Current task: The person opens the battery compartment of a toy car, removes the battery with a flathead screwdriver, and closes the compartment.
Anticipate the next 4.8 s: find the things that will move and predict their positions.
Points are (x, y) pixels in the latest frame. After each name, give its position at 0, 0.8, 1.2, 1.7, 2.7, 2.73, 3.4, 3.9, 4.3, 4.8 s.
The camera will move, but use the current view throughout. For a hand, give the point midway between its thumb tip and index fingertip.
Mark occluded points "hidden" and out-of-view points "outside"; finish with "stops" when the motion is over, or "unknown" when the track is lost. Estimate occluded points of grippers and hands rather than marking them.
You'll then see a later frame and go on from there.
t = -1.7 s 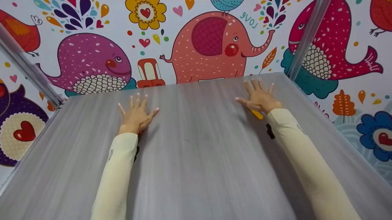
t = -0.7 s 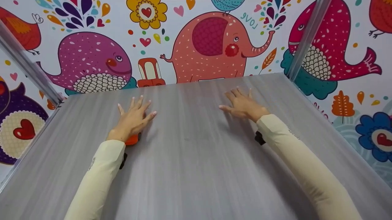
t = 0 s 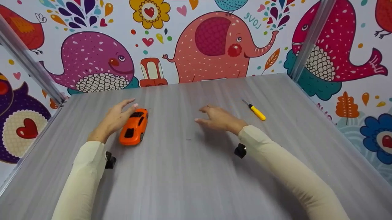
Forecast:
orange toy car: (134, 127) (134, 127) (134, 127) (134, 127) (133, 125) (133, 125) (131, 127) (137, 126) (145, 126) (155, 129)
left hand: (136, 104) (115, 106) (121, 108) (122, 108) (130, 114) (130, 114) (129, 117) (130, 114) (132, 114) (139, 116)
right hand: (197, 119) (170, 131) (157, 134) (148, 130) (138, 134) (138, 134) (138, 133) (142, 131) (151, 132) (162, 133)

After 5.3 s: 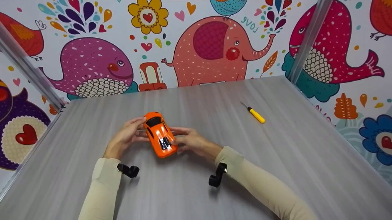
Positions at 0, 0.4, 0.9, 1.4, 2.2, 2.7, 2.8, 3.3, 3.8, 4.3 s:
orange toy car: (160, 134) (165, 133) (171, 133) (178, 130) (190, 129) (199, 128) stops
left hand: (147, 122) (150, 122) (153, 123) (159, 124) (170, 124) (176, 128) stops
right hand: (169, 139) (177, 137) (187, 135) (197, 135) (211, 125) (219, 119) (219, 119) (220, 118) (221, 125) (219, 125)

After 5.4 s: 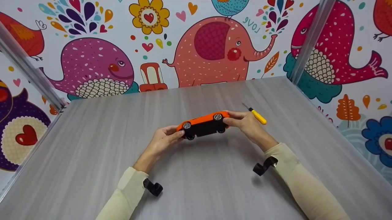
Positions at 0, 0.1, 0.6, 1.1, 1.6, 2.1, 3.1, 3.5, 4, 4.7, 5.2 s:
orange toy car: (203, 125) (204, 125) (206, 127) (206, 126) (206, 127) (206, 127) (205, 120) (208, 117) (204, 113) (196, 115) (197, 116)
black battery cover: (205, 128) (205, 128) (207, 127) (206, 126) (207, 127) (206, 127) (206, 118) (208, 115) (204, 112) (198, 114) (198, 115)
left hand: (184, 134) (184, 133) (184, 132) (183, 131) (184, 133) (184, 130) (180, 115) (172, 116) (186, 118) (186, 116) (185, 115)
right hand: (222, 118) (223, 118) (223, 116) (226, 116) (227, 117) (225, 120) (225, 122) (227, 120) (222, 121) (214, 126) (212, 129)

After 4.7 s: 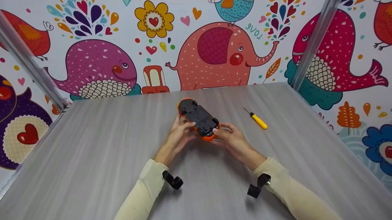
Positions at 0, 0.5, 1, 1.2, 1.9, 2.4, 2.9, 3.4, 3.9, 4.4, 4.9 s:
orange toy car: (198, 119) (199, 119) (199, 121) (200, 121) (201, 123) (200, 123) (200, 125) (200, 127) stops
black battery cover: (199, 117) (199, 118) (200, 119) (201, 120) (200, 122) (199, 123) (199, 125) stops
right hand: (215, 130) (213, 133) (214, 133) (216, 130) (206, 119) (203, 118) (202, 121) (203, 124) stops

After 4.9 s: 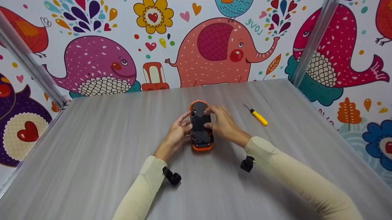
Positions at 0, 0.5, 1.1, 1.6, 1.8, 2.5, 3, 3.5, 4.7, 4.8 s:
black battery cover: (200, 123) (201, 124) (204, 115) (212, 113) (216, 110) (230, 103) (234, 111) (234, 116) stops
right hand: (204, 122) (206, 120) (211, 111) (220, 108) (225, 105) (239, 101) (241, 107) (241, 113) (249, 109) (252, 108)

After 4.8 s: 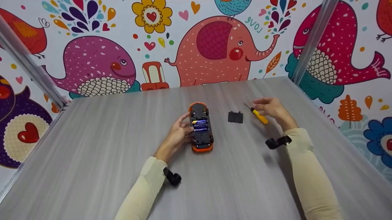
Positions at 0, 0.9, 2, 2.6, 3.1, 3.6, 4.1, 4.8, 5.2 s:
yellow-handled screwdriver: (257, 114) (257, 114) (256, 112) (252, 103) (247, 97) (241, 96) (233, 99) (225, 106) (223, 107)
right hand: (252, 107) (258, 115) (260, 117) (256, 104) (248, 96) (244, 92) (238, 96) (228, 103) (226, 105)

